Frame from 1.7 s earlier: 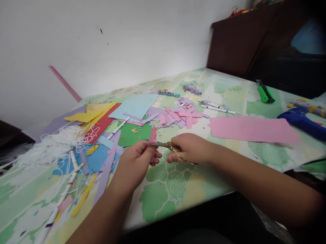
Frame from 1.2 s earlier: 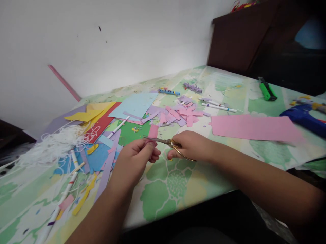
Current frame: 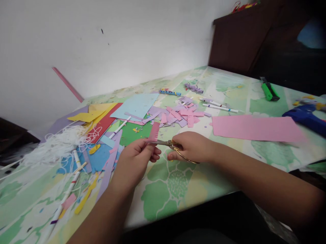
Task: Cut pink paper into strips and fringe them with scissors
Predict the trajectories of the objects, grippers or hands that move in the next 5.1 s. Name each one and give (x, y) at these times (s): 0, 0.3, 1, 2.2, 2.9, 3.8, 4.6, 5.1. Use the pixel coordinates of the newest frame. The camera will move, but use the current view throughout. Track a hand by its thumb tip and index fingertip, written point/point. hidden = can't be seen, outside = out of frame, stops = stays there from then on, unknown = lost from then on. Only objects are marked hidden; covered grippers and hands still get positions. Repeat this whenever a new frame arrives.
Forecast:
left hand: (155, 143)/(158, 146) (156, 143)/(159, 149) (155, 142)/(159, 146) (155, 142)/(157, 147) (154, 143)/(157, 149) (154, 143)/(158, 148) (154, 143)/(158, 149) (152, 143)/(156, 153)

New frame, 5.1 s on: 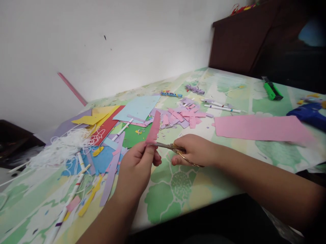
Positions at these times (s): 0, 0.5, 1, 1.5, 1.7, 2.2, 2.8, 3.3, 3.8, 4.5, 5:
gold-handled scissors: (174, 148) (173, 147) (174, 145) (174, 146) (173, 147) (174, 147) (174, 146) (183, 138) (197, 115) (249, 115) (266, 100)
narrow pink paper strip: (154, 129) (160, 128) (163, 128) (159, 126) (156, 128) (165, 130) (165, 127) (132, 127) (184, 130) hidden hidden
wide pink paper sheet: (257, 129) (257, 129) (257, 129) (257, 129) (257, 129) (257, 129) (257, 129) (257, 129) (257, 129) (257, 129) (268, 112)
left hand: (155, 144)/(159, 154) (157, 146)/(161, 153) (157, 145)/(161, 149) (156, 145)/(160, 154) (154, 147)/(158, 157) (156, 147)/(161, 154) (157, 144)/(163, 150) (137, 136)/(141, 143) (173, 152)/(176, 149) (209, 163)/(206, 153) (267, 144)/(257, 150)
right hand: (170, 164)/(182, 156) (170, 162)/(182, 155) (171, 160)/(183, 154) (169, 162)/(182, 155) (169, 165)/(181, 156) (169, 163)/(182, 156) (168, 162)/(181, 155) (175, 149)/(177, 146) (181, 123)/(188, 125) (256, 121)/(252, 118) unknown

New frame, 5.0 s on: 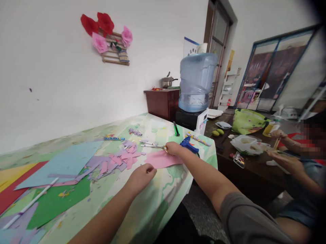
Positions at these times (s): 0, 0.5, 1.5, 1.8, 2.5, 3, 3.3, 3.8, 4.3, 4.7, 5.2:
gold-handled scissors: (163, 142) (162, 133) (184, 174) (170, 169) (156, 160) (158, 159) (160, 160) (161, 158) (165, 160) (167, 160) (186, 159)
wide pink paper sheet: (154, 152) (145, 142) (148, 156) (126, 156) (110, 150) (117, 152) (117, 151) (131, 152) (133, 152) (136, 153) (161, 199)
left hand: (156, 171)/(155, 175) (141, 153)/(140, 151) (154, 155)/(157, 150) (143, 156)/(148, 150) (133, 154)/(137, 150) (134, 157)/(136, 148) (135, 157)/(139, 145) (140, 157)/(144, 146) (143, 159)/(146, 147) (145, 159)/(147, 149) unknown

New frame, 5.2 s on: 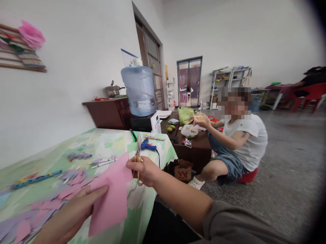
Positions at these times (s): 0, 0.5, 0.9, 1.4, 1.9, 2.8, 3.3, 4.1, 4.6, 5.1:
gold-handled scissors: (138, 156) (104, 185) (125, 189) (109, 223) (50, 229) outside (92, 239) outside outside outside
wide pink paper sheet: (111, 193) (72, 194) (91, 219) (45, 225) outside outside outside outside outside outside
right hand: (128, 165)/(128, 166) (88, 195)/(96, 192) (117, 199)/(120, 203) (102, 225)/outside (43, 225)/outside (88, 240)/outside (87, 226)/outside (83, 236)/outside outside outside

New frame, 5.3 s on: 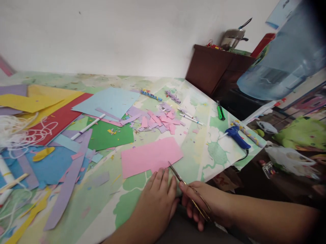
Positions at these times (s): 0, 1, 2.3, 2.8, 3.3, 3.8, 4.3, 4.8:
gold-handled scissors: (182, 182) (182, 186) (179, 194) (181, 197) stops
left hand: (177, 198)/(176, 178) (174, 198)/(176, 179) (172, 200)/(173, 181) (172, 198)/(173, 180) (171, 197)/(173, 180) (172, 198)/(173, 181) (172, 197)/(173, 182) (172, 199)/(173, 184)
right hand: (179, 180)/(182, 204) (177, 186)/(181, 208) (175, 192)/(175, 215) (177, 195)/(178, 219) (180, 194)/(180, 219) (184, 194)/(183, 215) (182, 196)/(182, 218) (181, 195)/(181, 218)

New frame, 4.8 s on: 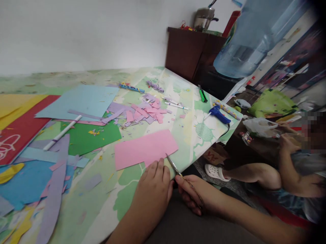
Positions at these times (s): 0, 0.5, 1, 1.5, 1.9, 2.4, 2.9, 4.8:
gold-handled scissors: (179, 175) (177, 176) (178, 178) (196, 165) (170, 148) (170, 142) (175, 138) (170, 157)
wide pink paper sheet: (146, 149) (146, 149) (146, 149) (149, 152) (147, 155) (153, 155) (154, 154) (151, 154)
left hand: (170, 180)/(168, 168) (170, 182)/(169, 169) (170, 183)/(168, 169) (171, 186)/(170, 176) (164, 185)/(158, 169) (160, 168)/(161, 164) (160, 170)/(161, 166) (170, 173)/(166, 169)
right hand: (177, 175)/(180, 193) (174, 177)/(178, 195) (173, 179)/(179, 198) (189, 173)/(196, 179) (173, 156)/(173, 147) (171, 151)/(175, 145) (172, 147)/(176, 142) (173, 165)/(175, 161)

